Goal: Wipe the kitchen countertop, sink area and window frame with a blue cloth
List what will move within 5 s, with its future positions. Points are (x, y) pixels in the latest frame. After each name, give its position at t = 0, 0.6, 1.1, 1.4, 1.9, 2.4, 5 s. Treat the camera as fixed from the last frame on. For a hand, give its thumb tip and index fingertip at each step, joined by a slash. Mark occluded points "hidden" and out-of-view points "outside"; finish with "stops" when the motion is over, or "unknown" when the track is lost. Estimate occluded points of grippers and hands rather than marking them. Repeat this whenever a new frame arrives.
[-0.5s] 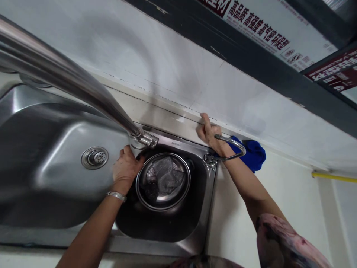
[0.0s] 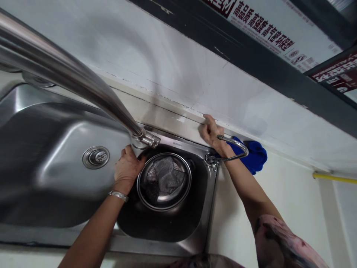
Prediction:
blue cloth: (253, 155) (250, 156) (235, 144) (226, 141) (267, 164) (240, 192) outside
right hand: (206, 127)/(204, 116) (234, 151)/(234, 142) (222, 133)/(222, 132) (205, 135)/(203, 133) (257, 153)/(260, 149) (217, 175)/(218, 168) (243, 249)/(245, 240)

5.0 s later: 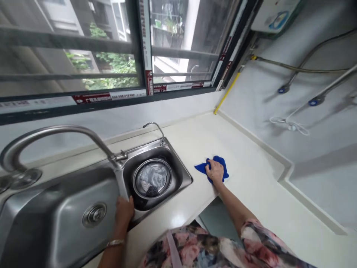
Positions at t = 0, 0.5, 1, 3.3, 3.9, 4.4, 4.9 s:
blue cloth: (215, 167) (213, 166) (214, 166) (162, 209) (165, 210) (175, 199) (211, 187)
right hand: (207, 164)/(207, 161) (205, 164)/(205, 159) (205, 164)/(206, 159) (173, 186)/(175, 187) (192, 183)/(190, 182) (206, 199)/(204, 200) (221, 190)/(219, 185)

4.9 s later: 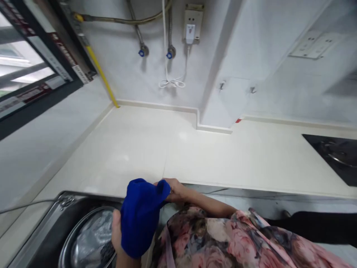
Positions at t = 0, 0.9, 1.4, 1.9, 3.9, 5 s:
blue cloth: (142, 213) (169, 192) (155, 194) (136, 165) (185, 161) (146, 117)
left hand: (114, 208)/(138, 192) (154, 199)/(158, 196) (130, 201)/(133, 200) (99, 176)/(102, 183) (114, 179)/(101, 183) (115, 179)/(99, 184)
right hand: (156, 199)/(153, 195) (174, 175)/(167, 163) (170, 180)/(165, 170) (166, 154)/(160, 149) (179, 173)/(175, 163) (136, 121)/(137, 116)

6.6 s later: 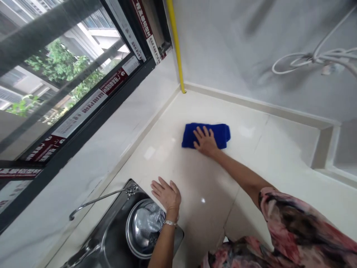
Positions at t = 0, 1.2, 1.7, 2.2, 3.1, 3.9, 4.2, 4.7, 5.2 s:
blue cloth: (206, 136) (168, 137) (175, 160) (219, 113) (163, 161) (150, 156) (151, 171) (248, 180) (192, 162)
left hand: (169, 182)/(158, 178) (171, 185)/(160, 180) (174, 184)/(161, 180) (174, 188)/(160, 179) (175, 188)/(162, 180) (178, 189)/(163, 179) (172, 193)/(174, 184) (164, 263)/(170, 248) outside
right hand: (193, 142)/(193, 130) (157, 145)/(158, 134) (172, 171)/(164, 165) (205, 114)/(212, 107) (165, 171)/(155, 169) (141, 170)/(137, 161) (153, 183)/(142, 181) (246, 190)/(233, 177) (182, 171)/(180, 158)

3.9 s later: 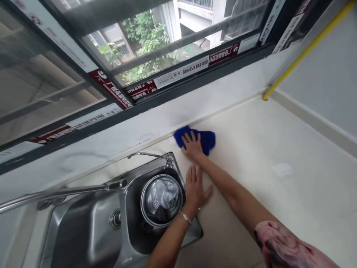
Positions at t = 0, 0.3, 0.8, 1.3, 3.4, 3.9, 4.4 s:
blue cloth: (195, 140) (192, 154) (307, 236) (241, 172) outside outside outside
left hand: (210, 186)/(200, 168) (203, 186)/(208, 179) (174, 240)/(182, 232) outside/(138, 258) unknown
right hand: (182, 147)/(181, 137) (188, 166)/(179, 157) (295, 243)/(285, 219) (224, 174)/(227, 160) outside outside unknown

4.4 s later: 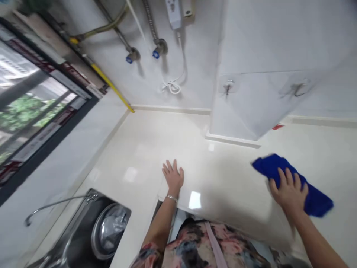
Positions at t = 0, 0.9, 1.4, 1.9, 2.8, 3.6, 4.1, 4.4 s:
blue cloth: (242, 187) (246, 200) (280, 159) (280, 150) (304, 201) (272, 220) (251, 168) (205, 162)
left hand: (178, 169)/(173, 161) (183, 166)/(174, 156) (181, 166)/(173, 156) (180, 165)/(173, 155) (173, 172)/(169, 160) (172, 172)/(169, 163) (170, 173)/(168, 164) (172, 176)/(170, 167)

